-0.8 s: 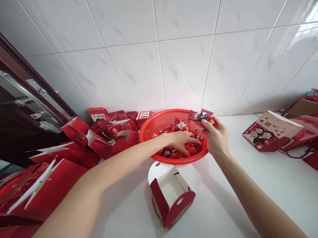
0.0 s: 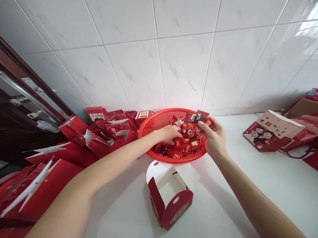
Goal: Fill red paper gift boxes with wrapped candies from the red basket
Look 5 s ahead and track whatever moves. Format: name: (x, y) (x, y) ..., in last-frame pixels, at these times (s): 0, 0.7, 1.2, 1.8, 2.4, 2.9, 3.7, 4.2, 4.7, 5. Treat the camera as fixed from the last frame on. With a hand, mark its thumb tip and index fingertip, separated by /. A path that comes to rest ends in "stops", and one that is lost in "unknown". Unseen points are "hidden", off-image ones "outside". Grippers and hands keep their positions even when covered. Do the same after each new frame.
red gift box with gold emblem and rope handles: (170, 195) (170, 195) (170, 195) (170, 195) (170, 195) (170, 195) (170, 195) (170, 195) (170, 195) (167, 207)
handful of red wrapped candies: (199, 118) (198, 120) (198, 119) (198, 120) (198, 120) (196, 125) (192, 135) (191, 143) (184, 173) (185, 174)
small gold and red wrapped candy: hidden hidden hidden hidden (175, 129) (177, 127) (176, 133) (167, 155) (166, 201) (162, 206)
left hand: (174, 145)/(181, 142) (164, 146)/(173, 132) (162, 129)/(164, 126) (164, 127)/(170, 130) (175, 133)/(173, 133) (180, 133)/(177, 125) (177, 131)/(174, 127) (171, 148)/(171, 147) (165, 189)/(173, 202) (160, 205)/(165, 211)
right hand: (198, 121)/(200, 122) (197, 121)/(199, 123) (197, 122)/(199, 123) (197, 122)/(199, 122) (196, 122)/(199, 123) (197, 123)/(197, 123) (192, 129)/(197, 134) (192, 142)/(195, 139) (186, 182)/(181, 181) (185, 180)/(182, 180)

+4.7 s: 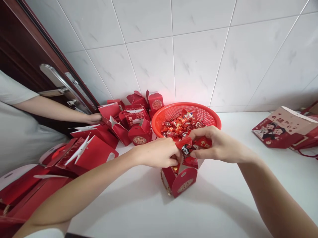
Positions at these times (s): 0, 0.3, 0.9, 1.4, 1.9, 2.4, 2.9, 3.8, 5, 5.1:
red gift box with gold emblem and rope handles: (179, 176) (174, 179) (175, 179) (173, 182) (182, 189) (189, 181) (188, 183) (187, 176) (184, 173) (184, 173)
handful of red wrapped candies: (191, 148) (191, 149) (182, 154) (181, 159) (186, 175) (194, 165) (187, 169) (187, 171) hidden hidden
small gold and red wrapped candy: (175, 167) (173, 169) (166, 174) (166, 174) hidden hidden hidden hidden hidden hidden
left hand: (174, 162)/(180, 172) (170, 173)/(174, 176) (172, 164)/(179, 148) (163, 171)/(172, 154) (166, 184)/(186, 146) (169, 175)/(182, 132) (169, 176)/(183, 134) (176, 167)/(185, 149) (180, 158)/(176, 140) (179, 159)/(175, 141)
right hand: (192, 154)/(188, 153) (192, 154)/(189, 153) (181, 162)/(179, 160) (182, 163)/(181, 164) (193, 179)/(187, 183) (183, 154)/(185, 156) (185, 171)/(178, 176) (205, 151)/(202, 149) (194, 187)/(193, 172) (193, 187)/(192, 178)

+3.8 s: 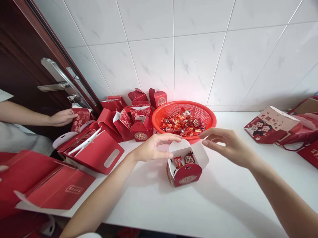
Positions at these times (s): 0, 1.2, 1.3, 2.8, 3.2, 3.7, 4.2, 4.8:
left hand: (175, 157)/(183, 141) (179, 150)/(175, 134) (178, 151)/(174, 135) (181, 161)/(180, 160) (184, 165)/(184, 162) (178, 155)/(178, 150) (179, 164)/(180, 149) (211, 175)/(208, 147)
right hand: (201, 141)/(199, 141) (191, 174)/(190, 161) (189, 174)/(189, 166) (196, 153)/(191, 152) (200, 155)/(202, 161) (192, 160)/(192, 156) (196, 158)/(196, 154) (194, 164)/(191, 157)

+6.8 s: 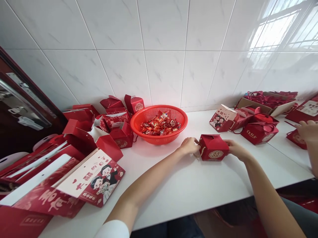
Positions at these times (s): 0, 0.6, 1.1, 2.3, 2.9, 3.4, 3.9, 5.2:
red gift box with gold emblem and rope handles: (214, 147) (212, 149) (207, 143) (206, 143) (246, 133) (240, 134) stops
gift box with cartoon wedding couple: (94, 178) (94, 178) (94, 178) (94, 178) (94, 178) (94, 178) (94, 178) (161, 166)
left hand: (200, 148)/(200, 146) (200, 130)/(202, 134) (207, 122)/(213, 124) (208, 157)/(189, 130) (182, 160)/(183, 151) (181, 163)/(182, 155) (75, 166)/(71, 164) (156, 144)/(160, 146)
right hand: (217, 150)/(216, 148) (231, 129)/(228, 133) (205, 126)/(211, 124) (210, 125)/(214, 124) (249, 117)/(253, 121) (233, 113)/(233, 111) (182, 141)/(181, 143) (174, 159)/(168, 157)

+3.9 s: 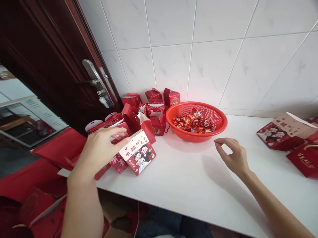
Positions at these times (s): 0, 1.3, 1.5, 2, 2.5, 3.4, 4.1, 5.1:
gift box with cartoon wedding couple: (138, 153) (191, 160) (190, 163) (189, 170) (193, 148) (190, 149) stops
left hand: (129, 136)/(126, 134) (189, 138)/(193, 140) (188, 146)/(192, 152) (180, 160)/(190, 158) (182, 136)/(193, 132) (191, 114)/(195, 115) (193, 125)/(196, 122) (192, 126)/(192, 125)
right hand: (218, 143)/(215, 144) (206, 158)/(201, 154) (204, 170)/(200, 171) (203, 181)/(196, 178) (202, 150)/(201, 149) (214, 156)/(210, 143) (214, 149)/(211, 140) (215, 142)/(212, 137)

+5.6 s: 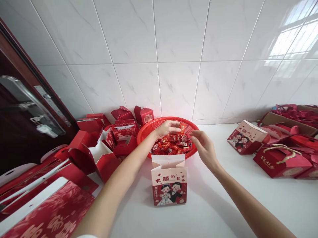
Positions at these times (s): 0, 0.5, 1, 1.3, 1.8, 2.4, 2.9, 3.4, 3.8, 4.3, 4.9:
bunch of red and white wrapped candies: (182, 128) (201, 132) (200, 133) (190, 129) (180, 129) (189, 125) stops
left hand: (183, 131)/(184, 129) (184, 140)/(185, 139) (184, 144)/(179, 141) (183, 126)/(183, 126) (178, 131)/(178, 124) (161, 126)/(159, 125) (161, 135)/(160, 134) (166, 138)/(169, 132) (164, 136)/(166, 131) (164, 135)/(165, 131) (168, 162)/(175, 159)
right hand: (192, 137)/(191, 135) (197, 132)/(201, 136) (197, 133)/(197, 137) (186, 130)/(190, 132) (177, 131)/(181, 130) (187, 123)/(190, 126) stops

